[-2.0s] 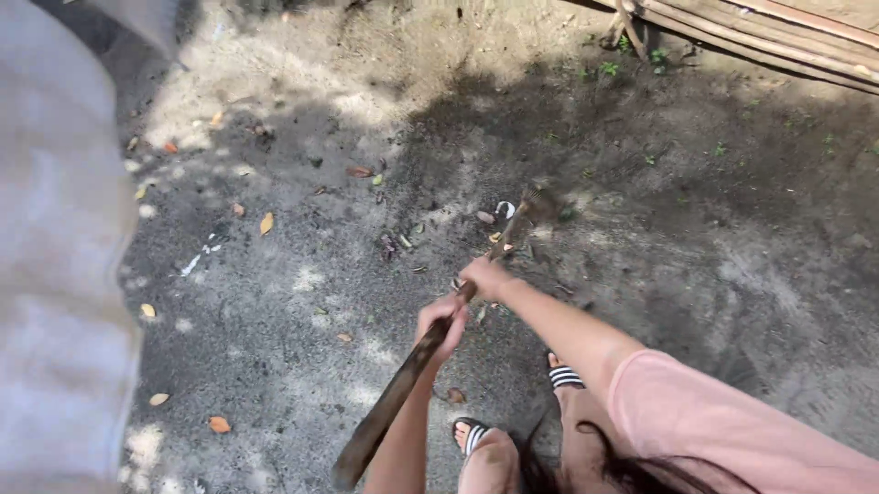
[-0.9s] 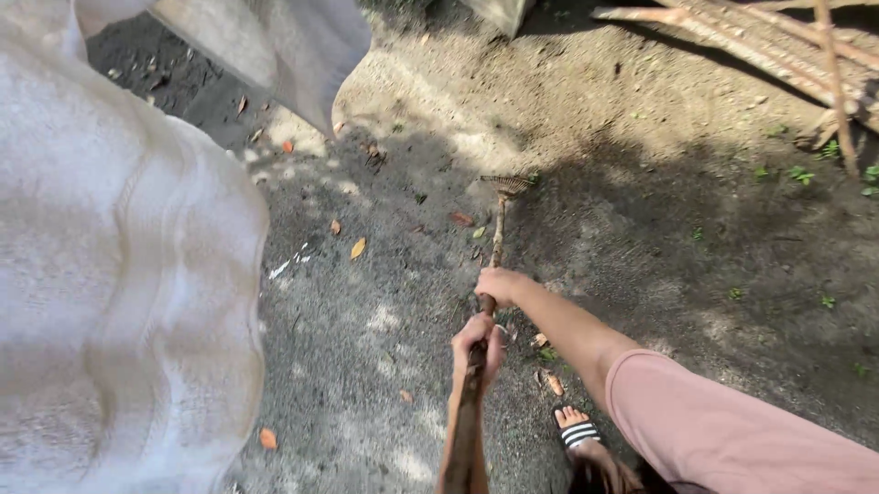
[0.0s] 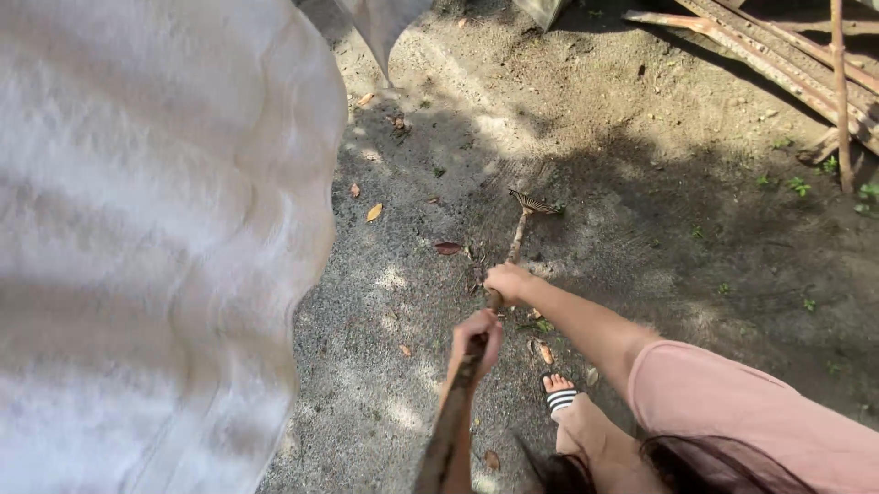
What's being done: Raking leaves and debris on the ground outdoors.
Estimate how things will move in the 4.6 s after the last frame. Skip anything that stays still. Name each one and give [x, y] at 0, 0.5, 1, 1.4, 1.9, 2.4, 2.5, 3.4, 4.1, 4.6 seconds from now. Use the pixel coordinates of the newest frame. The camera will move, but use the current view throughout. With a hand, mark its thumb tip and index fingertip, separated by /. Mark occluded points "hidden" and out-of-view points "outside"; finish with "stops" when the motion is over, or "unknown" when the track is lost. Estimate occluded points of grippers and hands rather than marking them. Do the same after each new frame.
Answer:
rake with long wooden handle: [493, 302] [345, 490] [499, 396] [497, 387] [392, 482] [522, 458] [469, 468] outside outside [423, 478]
left hand: [496, 320]/[493, 332] outside [498, 440]/[488, 450] [496, 424]/[490, 433] outside [507, 492]/[503, 493] outside outside outside outside
right hand: [498, 305]/[496, 298] [370, 472]/[380, 467] [501, 381]/[507, 371] [505, 382]/[502, 372] [420, 453]/[415, 456] [534, 443]/[530, 435] [489, 464]/[482, 453] outside outside [430, 471]/[433, 425]

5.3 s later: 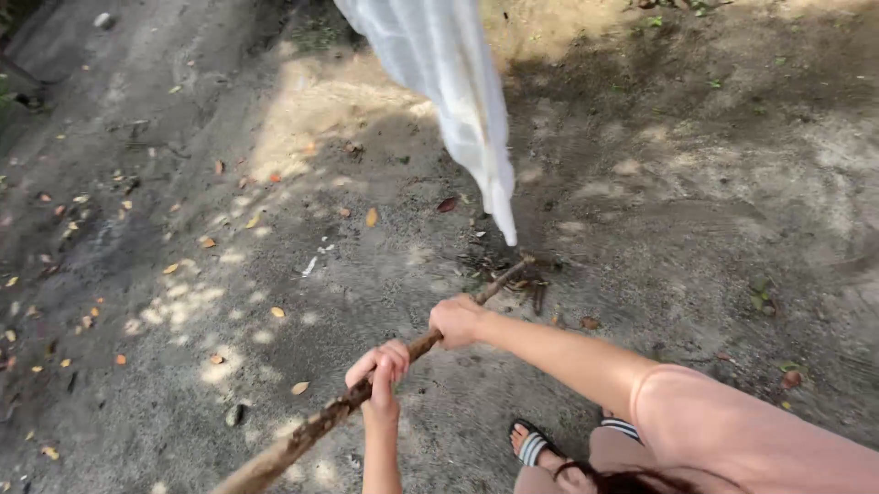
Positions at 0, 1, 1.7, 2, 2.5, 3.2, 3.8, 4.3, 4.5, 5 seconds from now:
rake with long wooden handle: [423, 343] [580, 307] [716, 290] [535, 328] [506, 331] [613, 383] [697, 427] [467, 407] [425, 411] outside
left hand: [389, 353]/[388, 376] [574, 308]/[568, 322] [745, 310]/[729, 307] [527, 342]/[525, 344] [481, 342]/[467, 348] [606, 401]/[590, 400] [705, 438]/[684, 444] [439, 412]/[421, 421] [384, 437]/[366, 441] outside
right hand: [449, 344]/[446, 343] [583, 319]/[577, 317] [709, 303]/[707, 279] [546, 337]/[544, 334] [510, 331]/[515, 323] [615, 390]/[616, 388] [686, 432]/[703, 425] [480, 404]/[487, 404] [442, 402]/[452, 411] outside

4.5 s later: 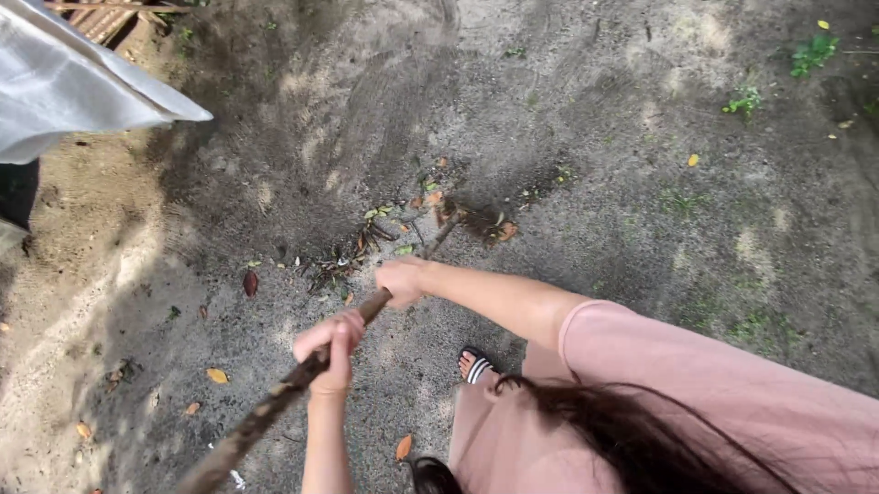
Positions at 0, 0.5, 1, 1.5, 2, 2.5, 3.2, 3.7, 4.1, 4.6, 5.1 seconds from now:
rake with long wooden handle: [374, 305] [578, 212] [459, 282] [665, 186] [530, 280] [605, 255] outside outside outside [736, 192] [735, 120]
left hand: [351, 321]/[353, 347] [595, 225]/[591, 227] [449, 306]/[453, 327] [662, 192]/[664, 199] [517, 287]/[524, 292] [594, 255]/[581, 276] outside outside outside [755, 199]/[749, 201] [784, 101]/[747, 123]
right hand: [390, 306]/[402, 301] [584, 212]/[584, 209] [459, 289]/[463, 287] [660, 194]/[668, 179] [531, 288]/[533, 285] [580, 263]/[583, 255] [852, 183]/[869, 144] [866, 112]/[871, 105] [866, 180]/[868, 156] [702, 208]/[707, 207] [692, 141]/[692, 135]

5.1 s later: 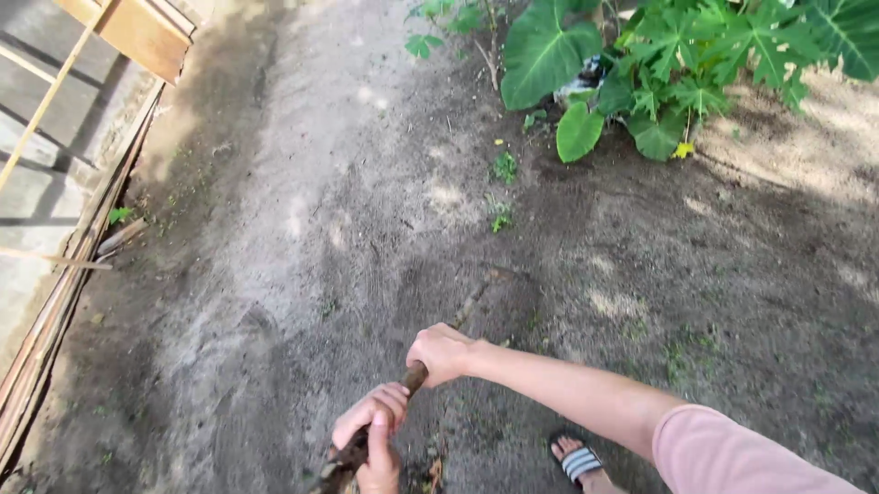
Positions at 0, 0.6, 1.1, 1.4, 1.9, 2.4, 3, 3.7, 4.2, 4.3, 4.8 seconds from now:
rake with long wooden handle: [415, 376] [480, 295] [442, 486] outside [480, 489] outside outside outside outside outside outside
left hand: [389, 405]/[391, 427] [483, 299]/[478, 309] outside outside outside outside outside outside outside outside outside
right hand: [425, 379]/[423, 371] [478, 303]/[484, 291] [457, 487]/[458, 477] outside [492, 483]/[498, 469] outside outside outside outside outside outside

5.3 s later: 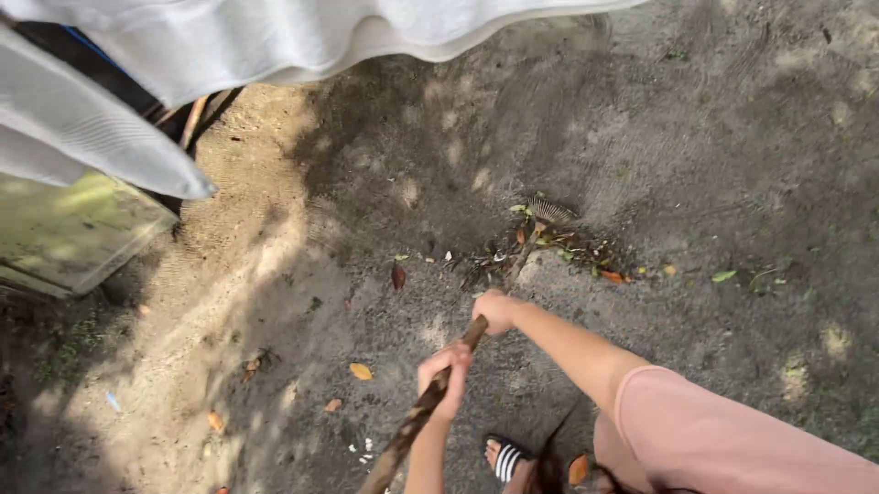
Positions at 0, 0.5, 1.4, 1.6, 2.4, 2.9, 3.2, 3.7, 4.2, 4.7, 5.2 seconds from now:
rake with long wooden handle: [474, 331] [403, 318] [419, 228] [463, 216] [476, 204] [711, 247] [670, 237] [755, 206] [766, 348] [594, 275] [777, 383]
left hand: [463, 353]/[463, 362] [358, 330]/[356, 354] [377, 205]/[367, 225] [426, 206]/[412, 218] [446, 187]/[434, 205] [720, 256]/[699, 252] [664, 230]/[664, 236] [763, 169]/[729, 180] [774, 351]/[765, 347] [595, 266]/[580, 267] [770, 401]/[739, 386]
right hand: [486, 328]/[487, 326] [428, 319]/[432, 317] [434, 248]/[442, 243] [477, 229]/[486, 221] [481, 219]/[489, 220] [709, 261]/[716, 247] [651, 240]/[664, 242] [713, 224]/[720, 220] [740, 346]/[748, 342] [588, 280]/[598, 279] [731, 365]/[746, 369]

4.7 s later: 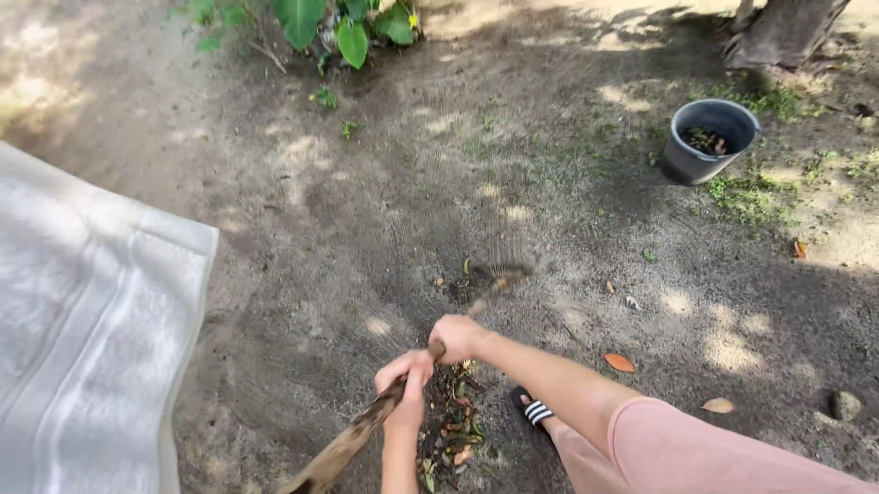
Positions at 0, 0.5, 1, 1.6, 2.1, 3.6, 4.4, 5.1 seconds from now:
rake with long wooden handle: [433, 353] [505, 242] [536, 229] [474, 349] [663, 274] [513, 478] outside [556, 421]
left hand: [423, 354]/[424, 367] [513, 252]/[506, 267] [543, 221]/[539, 233] [446, 352]/[437, 378] [678, 272]/[669, 293] outside outside [591, 431]/[604, 448]
right hand: [439, 356]/[438, 348] [500, 262]/[501, 253] [536, 243]/[533, 236] [478, 357]/[488, 354] [642, 287]/[644, 278] [505, 461]/[489, 460] [541, 493]/[541, 487] [541, 409]/[534, 409]

